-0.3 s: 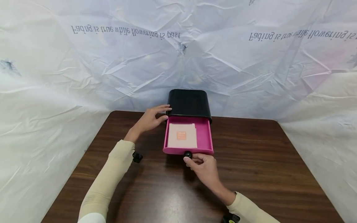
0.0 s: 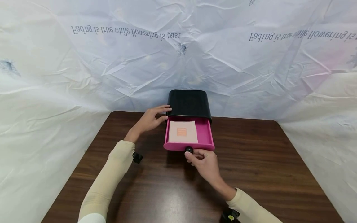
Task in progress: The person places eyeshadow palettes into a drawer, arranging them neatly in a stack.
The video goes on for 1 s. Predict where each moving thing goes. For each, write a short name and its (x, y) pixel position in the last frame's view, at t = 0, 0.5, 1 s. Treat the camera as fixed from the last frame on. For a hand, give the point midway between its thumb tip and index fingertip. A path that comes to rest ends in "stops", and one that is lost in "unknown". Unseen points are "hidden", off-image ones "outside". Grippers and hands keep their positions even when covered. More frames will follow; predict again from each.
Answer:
pink drawer with black knob: (189, 135) (188, 130) (188, 125)
right hand: (187, 154) (185, 144) (187, 133)

